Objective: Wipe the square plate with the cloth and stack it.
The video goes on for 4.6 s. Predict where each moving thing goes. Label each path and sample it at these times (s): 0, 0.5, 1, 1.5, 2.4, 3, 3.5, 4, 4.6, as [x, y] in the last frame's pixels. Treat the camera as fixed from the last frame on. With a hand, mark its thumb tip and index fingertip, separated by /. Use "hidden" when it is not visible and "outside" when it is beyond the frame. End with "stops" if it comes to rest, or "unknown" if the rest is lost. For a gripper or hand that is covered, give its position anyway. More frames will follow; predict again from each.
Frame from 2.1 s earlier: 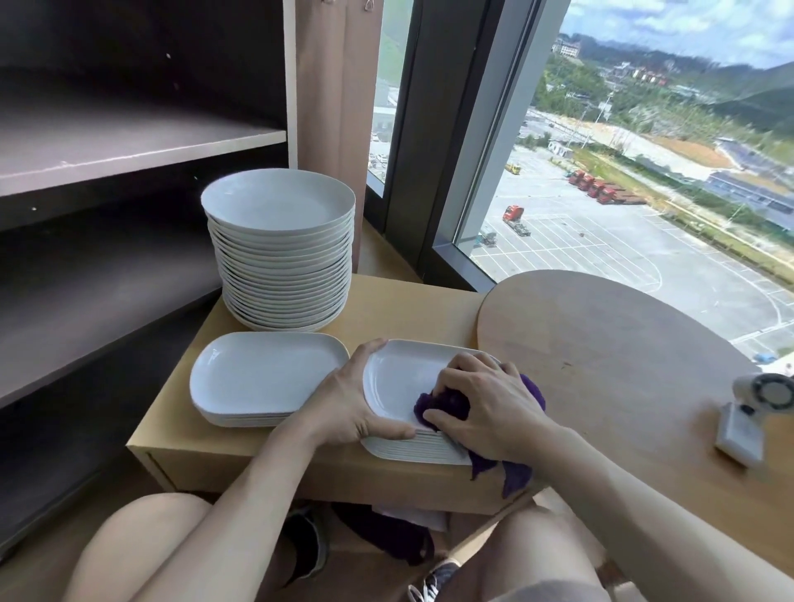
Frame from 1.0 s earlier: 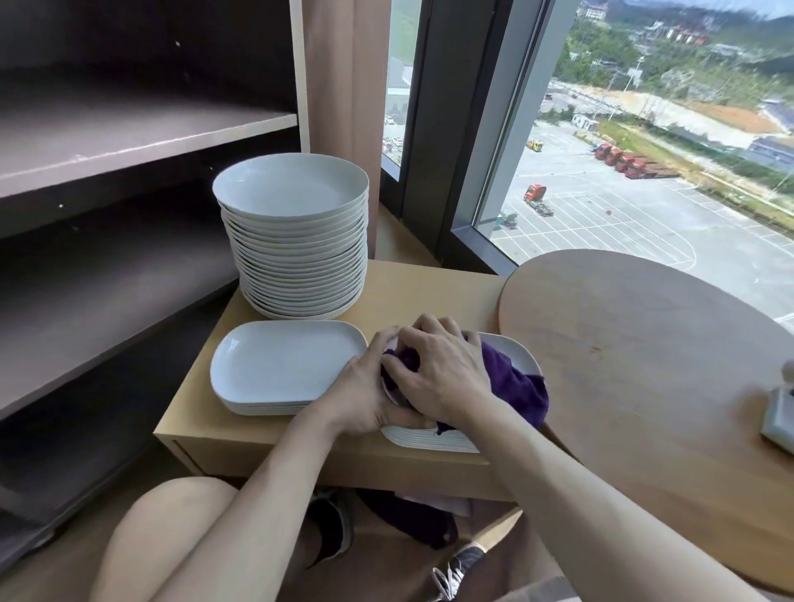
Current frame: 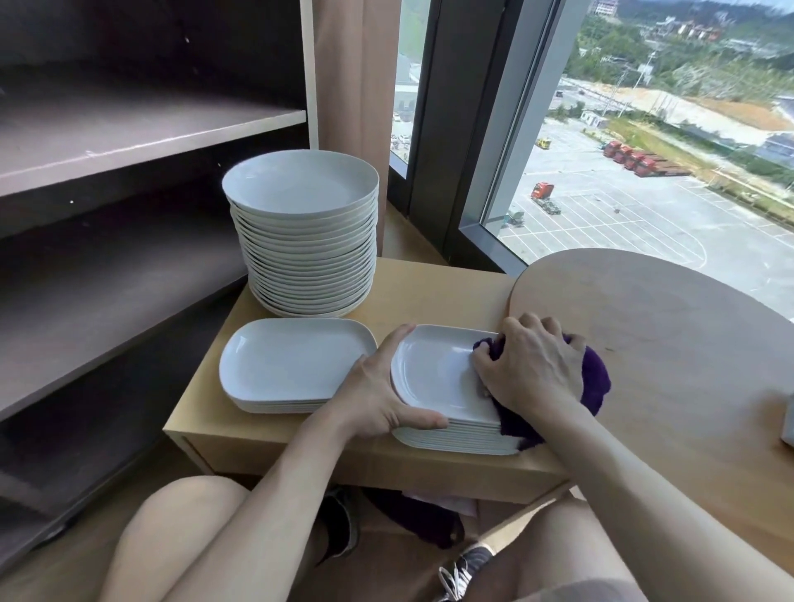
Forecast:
purple cloth: [540, 379] [502, 375] [472, 380] [485, 386] [485, 380] [481, 388] [479, 388] [479, 389] [514, 370]
white rounded rectangular plate: [469, 375] [471, 376] [471, 368] [470, 370] [473, 343] [348, 324] [292, 347] [304, 355] [291, 355]
left hand: [448, 427]/[419, 323] [449, 432]/[410, 316] [453, 420]/[420, 332] [448, 422]/[421, 337] [403, 328]/[408, 312] [266, 337]/[285, 334] [217, 360]/[224, 347] [257, 349]/[232, 344] [414, 386]/[407, 326]
right hand: [483, 340]/[502, 352] [400, 346]/[420, 346] [442, 387]/[460, 354] [467, 402]/[478, 360] [467, 393]/[480, 351] [465, 394]/[474, 357] [460, 394]/[472, 363] [461, 392]/[472, 361] [498, 366]/[511, 337]

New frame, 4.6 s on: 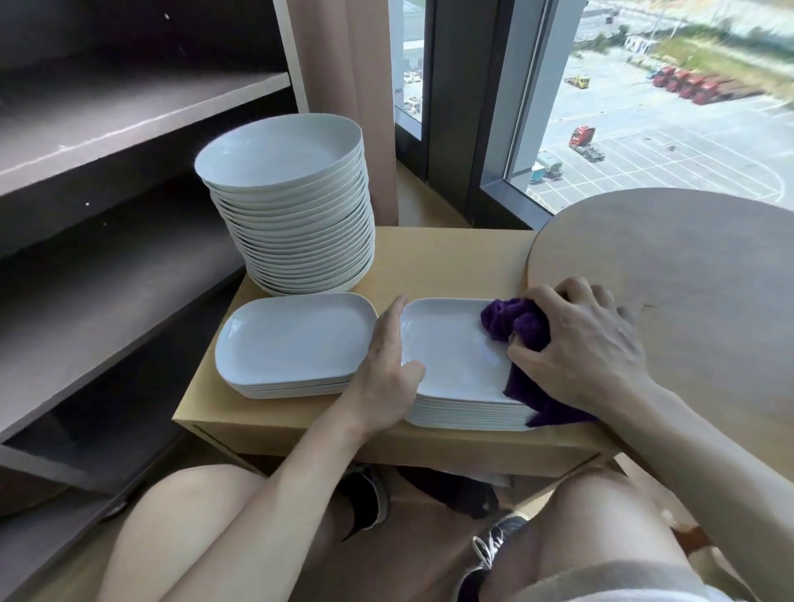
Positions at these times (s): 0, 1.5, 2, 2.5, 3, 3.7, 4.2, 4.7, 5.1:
purple cloth: [528, 338] [479, 376] [519, 345] [489, 356] [488, 380] [555, 348] [517, 345] [503, 370] [570, 353]
left hand: [414, 363]/[406, 298] [407, 378]/[407, 312] [409, 382]/[405, 307] [445, 396]/[413, 301] stops
right hand: [509, 335]/[524, 302] [462, 381]/[455, 353] [492, 329]/[502, 308] [428, 343]/[406, 309] [446, 377]/[433, 359] [504, 324]/[515, 325] [416, 335]/[405, 314] [460, 373]/[442, 367] [529, 339]/[521, 336]

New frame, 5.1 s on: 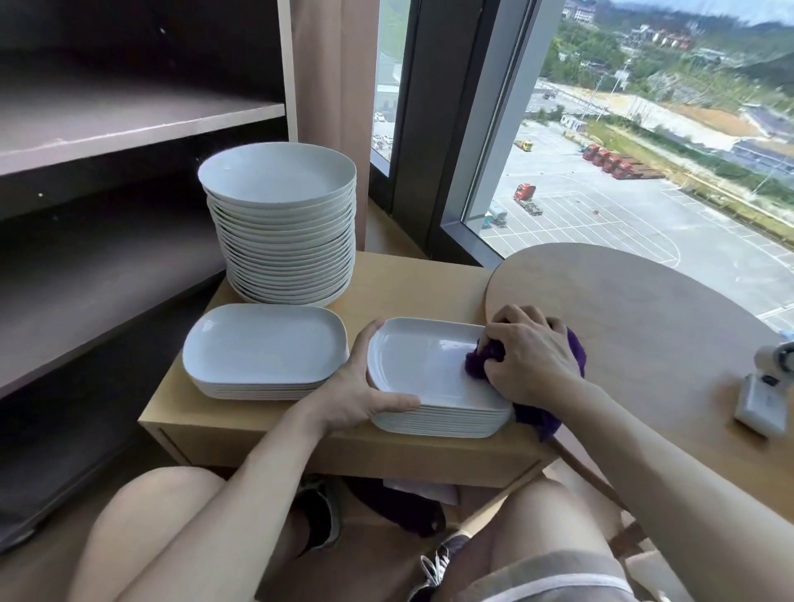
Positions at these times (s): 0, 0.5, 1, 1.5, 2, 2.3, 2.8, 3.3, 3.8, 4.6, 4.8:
purple cloth: [521, 370] [490, 351] [477, 365] [486, 376] [500, 360] [490, 360] [473, 368] [482, 377] [479, 374] stops
white rounded rectangular plate: [443, 364] [440, 363] [443, 364] [444, 364] [444, 365] [440, 364] [439, 363] [443, 357] [444, 344] [395, 335] [372, 326]
left hand: [417, 404]/[384, 319] [418, 404]/[386, 319] [411, 407]/[386, 316] [422, 405]/[389, 316] [416, 406]/[385, 318] [420, 403]/[385, 314] [418, 406]/[394, 327] [418, 397]/[397, 319] [405, 336]/[408, 298] [326, 317]/[357, 297] [298, 316]/[310, 294]
right hand: [488, 356]/[481, 354] [408, 329]/[418, 327] [381, 366]/[391, 372] [445, 372]/[463, 369] [447, 331]/[464, 336] [420, 337]/[442, 330] [454, 369]/[456, 350] [459, 374]/[467, 352] [458, 376]/[468, 346] [461, 377]/[460, 353] [459, 380]/[458, 357]

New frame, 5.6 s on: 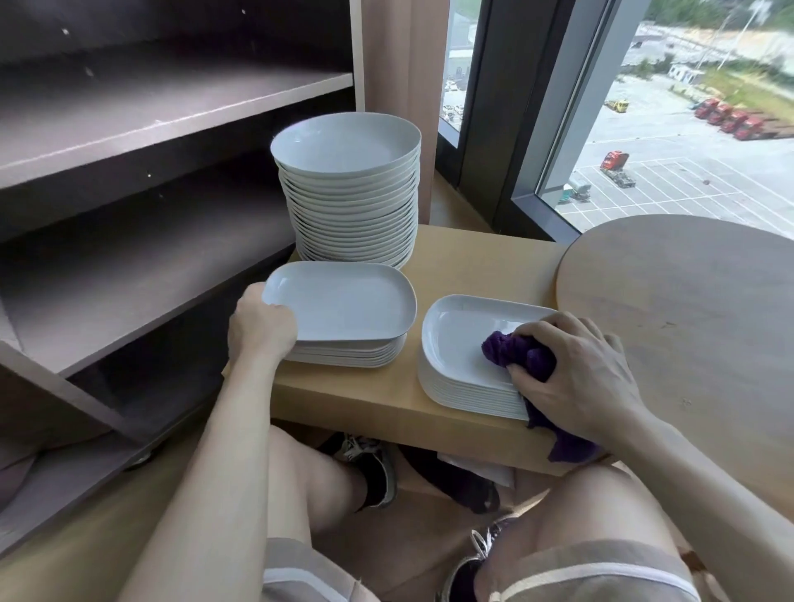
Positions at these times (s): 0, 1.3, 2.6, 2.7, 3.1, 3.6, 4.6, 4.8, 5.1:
purple cloth: [531, 362] [539, 358] [534, 385] [580, 392] [570, 339] [499, 356] [526, 352] [513, 354] [503, 366]
white rounded rectangular plate: [340, 300] [325, 310] stops
white rounded rectangular plate: [494, 345] [497, 330] [478, 335] [479, 337] [485, 337] [497, 340] stops
left hand: [274, 308]/[272, 289] [486, 383]/[451, 295] [472, 382]/[441, 290] [470, 384]/[442, 291] [470, 382]/[441, 291] [464, 385]/[440, 290] [469, 384]/[442, 295] [469, 387]/[444, 299] [466, 388]/[441, 290]
right hand: [510, 364]/[514, 341] [521, 352]/[537, 312] [515, 371]/[503, 356] [544, 365]/[540, 363] [504, 318]/[517, 307] [434, 341]/[442, 321] [458, 306]/[466, 291] [442, 318]/[445, 304] [449, 350]/[442, 337]

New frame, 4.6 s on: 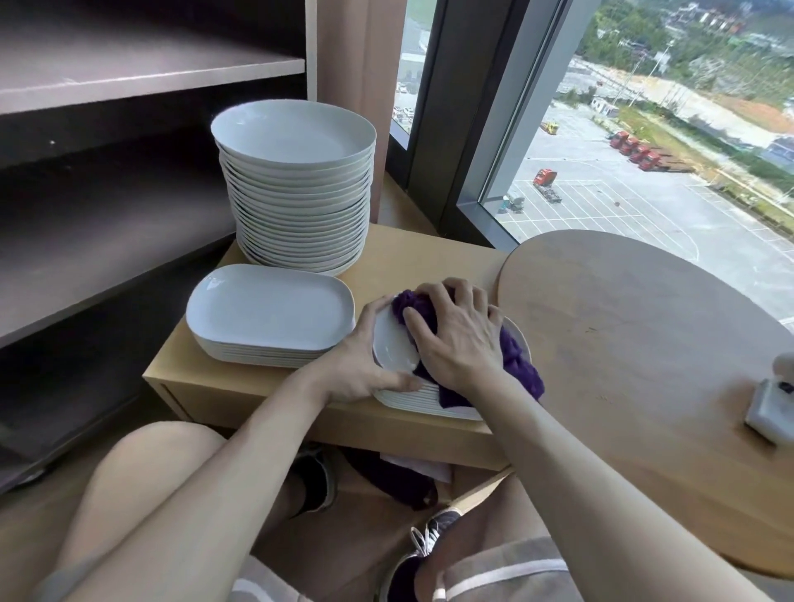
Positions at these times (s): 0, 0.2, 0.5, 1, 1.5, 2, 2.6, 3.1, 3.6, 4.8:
purple cloth: [471, 354] [460, 356] [451, 367] [484, 356] [472, 349] [452, 363] [457, 356] [447, 351] [462, 354] [477, 361]
white rounded rectangular plate: [452, 348] [451, 348] [451, 346] [449, 346] [449, 348] [452, 350] [446, 346] [447, 345] [460, 336] [373, 301]
left hand: [418, 386]/[393, 296] [417, 389]/[395, 300] [415, 389]/[392, 291] [420, 388]/[395, 293] [415, 386]/[395, 295] [415, 393]/[396, 292] [412, 387]/[394, 294] [420, 381]/[397, 290] [415, 363]/[395, 303] [291, 278]/[302, 256]
right hand: [409, 308]/[417, 293] [393, 319]/[395, 305] [399, 352]/[392, 338] [457, 344]/[451, 330] [409, 318]/[415, 304] [388, 342]/[397, 332] [438, 347]/[445, 318] [412, 345]/[432, 307] [443, 352]/[453, 324] [458, 364]/[460, 331]

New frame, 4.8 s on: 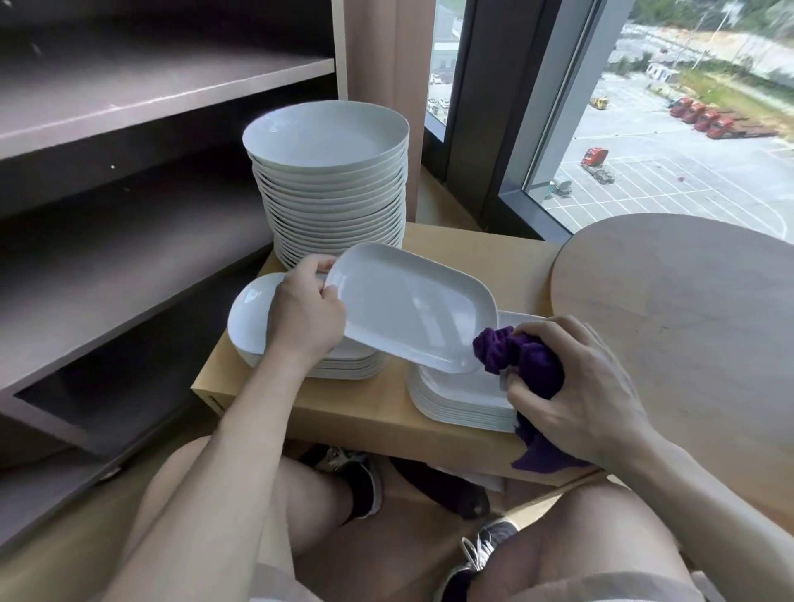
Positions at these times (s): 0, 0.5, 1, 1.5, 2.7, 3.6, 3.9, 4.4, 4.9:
purple cloth: [531, 372] [522, 375] [518, 374] [521, 369] [484, 365] [557, 388] [538, 370] [503, 371] [531, 401]
white rounded rectangular plate: [412, 307] [347, 303] [311, 310] stops
left hand: [327, 287]/[337, 263] [267, 306]/[264, 279] [259, 305]/[226, 304] [377, 305]/[365, 264] [478, 404]/[436, 306] [479, 405]/[443, 301] [478, 406]/[438, 300] [474, 413]/[453, 312] [478, 405]/[447, 302]
right hand: [509, 376]/[510, 338] [502, 379]/[504, 349] [500, 380]/[503, 347] [501, 371]/[505, 341] [445, 341]/[442, 311] [529, 354]/[519, 347] [483, 322]/[490, 317] [429, 332]/[423, 332] [482, 365]/[481, 371]

